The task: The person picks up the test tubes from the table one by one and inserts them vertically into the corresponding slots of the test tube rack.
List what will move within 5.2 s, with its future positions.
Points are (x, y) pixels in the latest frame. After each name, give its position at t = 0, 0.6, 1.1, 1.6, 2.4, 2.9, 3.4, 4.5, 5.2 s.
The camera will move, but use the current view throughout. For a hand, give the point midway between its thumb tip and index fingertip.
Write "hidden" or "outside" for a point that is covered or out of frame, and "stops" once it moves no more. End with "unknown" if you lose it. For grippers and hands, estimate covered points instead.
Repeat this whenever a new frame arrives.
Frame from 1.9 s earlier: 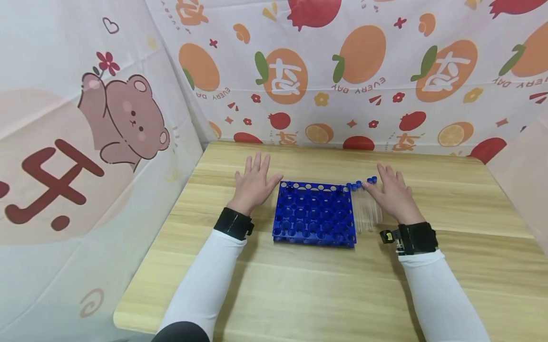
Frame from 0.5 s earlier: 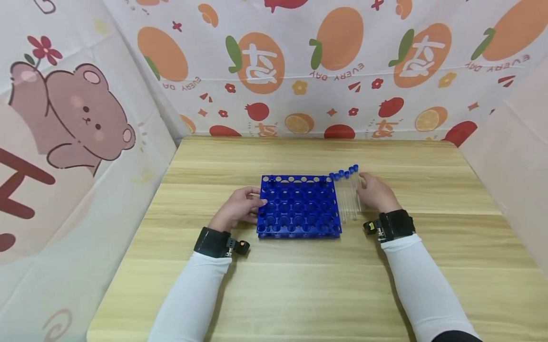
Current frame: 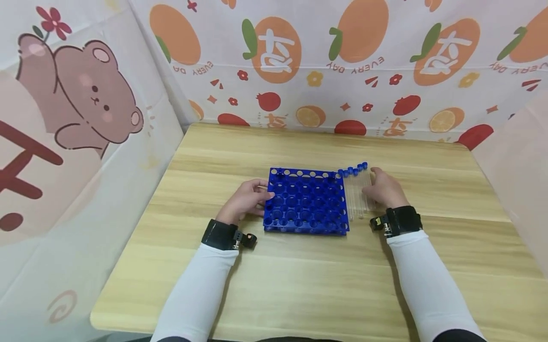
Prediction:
clear test tube with blue cap: (368, 187) (346, 143) (290, 141) (276, 154) (273, 162) stops
clear test tube with blue cap: (363, 189) (363, 189) (363, 189) (363, 189) (363, 189) (363, 189) hidden (370, 184) (323, 144)
right hand: (356, 179) (329, 143) (271, 141) (255, 150) (253, 159) (254, 159) (322, 150) (352, 172) (305, 133)

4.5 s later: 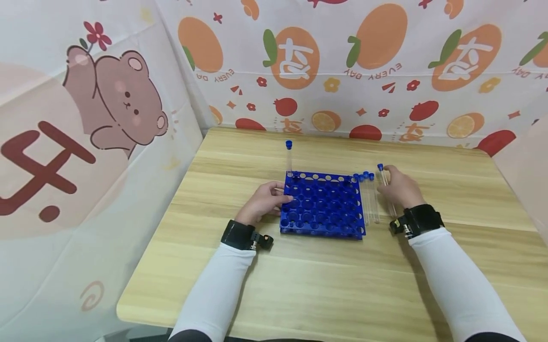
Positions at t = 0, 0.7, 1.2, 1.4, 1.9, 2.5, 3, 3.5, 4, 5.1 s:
clear test tube with blue cap: (386, 188) (341, 148) (311, 154) (307, 156) (303, 164) stops
clear test tube with blue cap: (374, 199) (374, 199) (374, 199) (374, 199) (374, 199) (374, 199) (376, 199) (378, 199) (391, 193) (326, 156)
right hand: (369, 176) (323, 137) (295, 143) (292, 144) (286, 153) (287, 156) (335, 159) (361, 182) (370, 182) (311, 146)

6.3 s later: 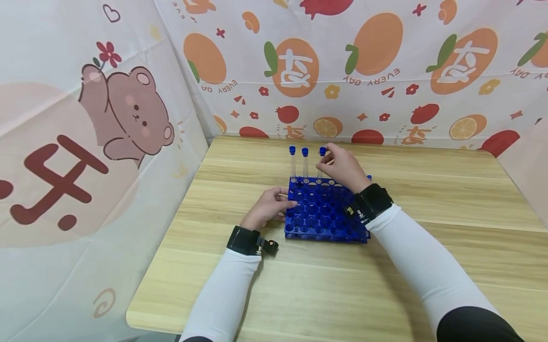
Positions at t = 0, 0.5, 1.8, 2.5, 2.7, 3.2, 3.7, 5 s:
clear test tube with blue cap: hidden hidden (391, 181) (361, 156) (352, 158) (338, 161) (335, 168) (334, 170)
right hand: (304, 158) (326, 156) (373, 175) (347, 144) (339, 147) (324, 150) (320, 157) (317, 161)

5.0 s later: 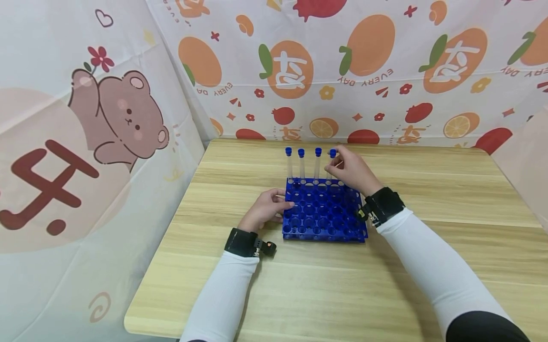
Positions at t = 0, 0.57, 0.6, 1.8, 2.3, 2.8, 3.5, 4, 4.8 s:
clear test tube with blue cap: (365, 204) (365, 204) (365, 204) (381, 174) (359, 155) (347, 161) (345, 168) stops
right hand: (313, 161) (347, 158) (349, 159) (361, 169) (344, 144) (333, 150) (330, 159) (329, 161) (348, 157)

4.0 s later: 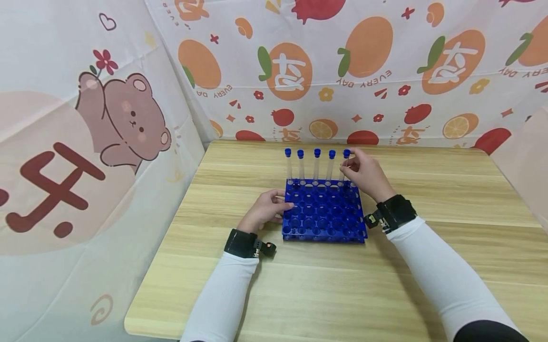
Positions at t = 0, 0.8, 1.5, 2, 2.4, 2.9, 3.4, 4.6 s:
clear test tube with blue cap: (360, 204) (360, 204) (360, 204) (361, 204) (373, 199) (382, 188) (374, 164) (359, 168)
right hand: (329, 162) (347, 158) (347, 186) (347, 188) (350, 189) (360, 181) (363, 153) (348, 156)

